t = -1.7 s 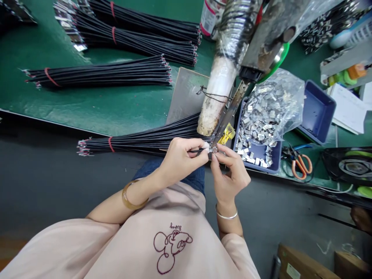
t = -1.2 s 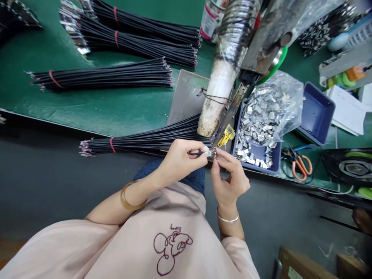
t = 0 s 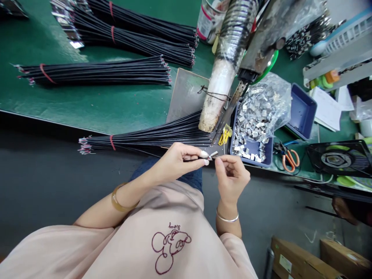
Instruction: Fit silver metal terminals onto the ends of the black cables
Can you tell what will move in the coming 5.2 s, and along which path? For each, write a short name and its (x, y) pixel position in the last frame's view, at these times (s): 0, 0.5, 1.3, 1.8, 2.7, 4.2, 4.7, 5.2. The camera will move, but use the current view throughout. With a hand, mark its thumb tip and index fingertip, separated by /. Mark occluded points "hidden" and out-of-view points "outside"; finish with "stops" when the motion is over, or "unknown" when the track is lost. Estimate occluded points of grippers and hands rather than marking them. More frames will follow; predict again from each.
black cable: (191, 159) (194, 150) (193, 147) (197, 168) hidden hidden hidden hidden
black cable: hidden hidden hidden hidden (151, 148) (192, 158) stops
silver metal terminal: (213, 154) (213, 148) (211, 147) (212, 169) hidden hidden hidden hidden
thin solder wire: (224, 147) (220, 150) (213, 154) hidden hidden hidden hidden hidden
left hand: (209, 163)/(209, 164) (208, 151)/(208, 158) (207, 148)/(209, 154) (204, 169)/(207, 172) (205, 151)/(204, 154) (209, 157)/(204, 166) (210, 159)/(201, 166) (207, 166)/(204, 169)

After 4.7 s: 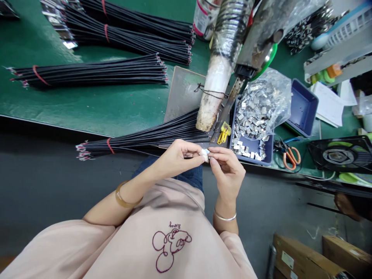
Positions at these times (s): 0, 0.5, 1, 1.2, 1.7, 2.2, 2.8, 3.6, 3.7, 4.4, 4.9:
black cable: (189, 157) (190, 159) (189, 153) (191, 151) (190, 153) (190, 150) (193, 146) (194, 147) (194, 149) (191, 151) (191, 144)
silver metal terminal: (208, 154) (207, 157) (210, 154) (215, 155) (214, 152) (212, 147) (211, 144) (211, 146) (210, 148) (210, 147) (209, 143)
left hand: (208, 159)/(199, 166) (206, 166)/(203, 169) (208, 156)/(205, 157) (207, 156)/(207, 157) (207, 154)/(208, 157) (207, 149)/(205, 156) (206, 147)/(208, 152) (206, 149)/(206, 153) (205, 150)/(206, 155) (206, 150)/(206, 158) (204, 146)/(210, 147)
right hand: (211, 158)/(208, 157) (209, 162)/(207, 162) (213, 161)/(215, 161) (214, 160)/(215, 158) (216, 162)/(219, 162) (209, 159)/(211, 159) (211, 151)/(212, 152) (210, 152)/(212, 155) (210, 154)/(212, 157) (212, 154)/(212, 153) (211, 149)/(211, 148)

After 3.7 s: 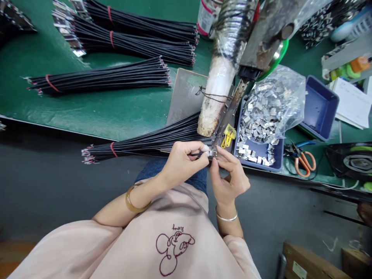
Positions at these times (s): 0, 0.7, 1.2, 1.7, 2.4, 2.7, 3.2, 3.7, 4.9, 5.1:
black cable: (195, 153) (192, 155) (193, 149) (196, 153) (190, 166) (192, 167) (188, 160) (191, 154) (194, 168) hidden
silver metal terminal: (212, 153) (212, 152) (211, 148) (213, 151) (216, 159) (210, 166) (214, 159) (214, 151) hidden hidden
thin solder wire: hidden hidden hidden hidden (236, 145) (228, 147) (229, 147) (228, 137) (254, 134) (258, 133)
left hand: (207, 155)/(208, 160) (208, 155)/(208, 163) (205, 151)/(212, 152) (205, 156)/(210, 158) (206, 166)/(205, 169) (207, 170)/(206, 172) (210, 158)/(205, 169) (209, 155)/(208, 161) (210, 169)/(208, 173) (198, 148)/(199, 151)
right hand: (212, 159)/(214, 163) (214, 159)/(214, 159) (213, 154)/(213, 154) (214, 160)/(215, 161) (224, 169)/(226, 164) (212, 167)/(212, 168) (237, 170)/(244, 167) (215, 160)/(215, 163) unknown

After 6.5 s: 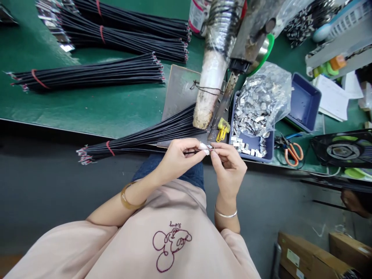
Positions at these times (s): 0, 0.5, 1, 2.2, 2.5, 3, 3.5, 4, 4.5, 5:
black cable: (191, 153) (192, 157) (184, 152) (190, 148) (190, 147) (191, 144) (191, 144) (192, 146) (191, 146) (193, 149)
left hand: (208, 151)/(207, 156) (207, 154)/(207, 158) (204, 151)/(203, 156) (206, 149)/(204, 155) (205, 147)/(205, 153) (204, 144)/(203, 149) (204, 146)/(202, 150) (203, 149)/(203, 152) (204, 147)/(202, 151) (204, 150)/(202, 155)
right hand: (212, 152)/(210, 152) (214, 157)/(210, 154) (217, 158)/(214, 153) (212, 154)/(213, 154) (212, 151)/(212, 150) (209, 149)/(210, 148) (209, 149)/(210, 149) (230, 155)/(234, 153) (211, 150)/(211, 151) (212, 154)/(214, 154)

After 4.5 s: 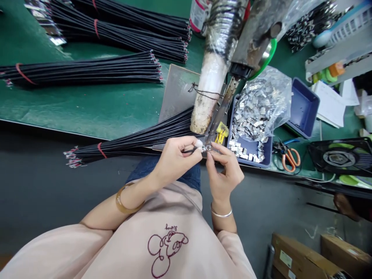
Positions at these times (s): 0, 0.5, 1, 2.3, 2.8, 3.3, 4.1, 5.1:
black cable: (188, 151) (190, 154) (191, 166) (185, 153) (188, 150) (188, 151) (184, 154) (187, 152)
silver metal terminal: (206, 148) (209, 153) (212, 164) (205, 149) (206, 146) (204, 148) (204, 151) (206, 146)
left hand: (201, 152)/(200, 156) (202, 155)/(199, 160) (206, 165)/(201, 175) (201, 151)/(199, 158) (200, 148)/(199, 153) (197, 150)/(196, 157) (202, 151)/(200, 158) (200, 149)/(199, 155)
right hand: (208, 155)/(208, 156) (210, 160)/(211, 160) (216, 157)/(219, 160) (208, 158)/(208, 160) (208, 153)/(208, 155) (206, 156)/(206, 158) (209, 154)/(208, 156) (207, 153)/(207, 153)

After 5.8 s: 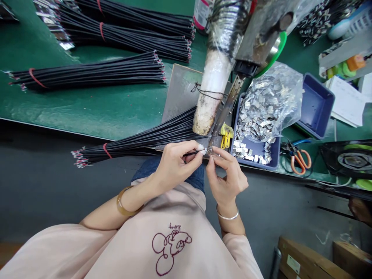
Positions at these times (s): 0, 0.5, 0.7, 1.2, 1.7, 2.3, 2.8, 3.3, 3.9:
black cable: (191, 153) (190, 169) hidden hidden hidden hidden hidden hidden hidden
black cable: hidden hidden hidden (200, 157) (195, 164) (189, 157) stops
silver metal terminal: hidden hidden hidden hidden hidden hidden (259, 146) (213, 157) (212, 157)
thin solder wire: hidden (269, 158) (256, 143) hidden hidden hidden hidden hidden hidden
left hand: (201, 153)/(200, 160) (203, 171)/(202, 172) (194, 148)/(196, 150) (199, 156)/(201, 158) (204, 166)/(205, 171) (207, 159)/(207, 161) (206, 159)/(204, 163) (208, 158)/(206, 159) (209, 163)/(208, 166)
right hand: (209, 159)/(209, 160) (239, 166)/(243, 166) (248, 154)/(252, 158) (253, 152)/(251, 154) (258, 151)/(254, 153) (261, 151)/(257, 153) (260, 147)/(262, 152) (216, 163)/(214, 163) (217, 162)/(216, 163)

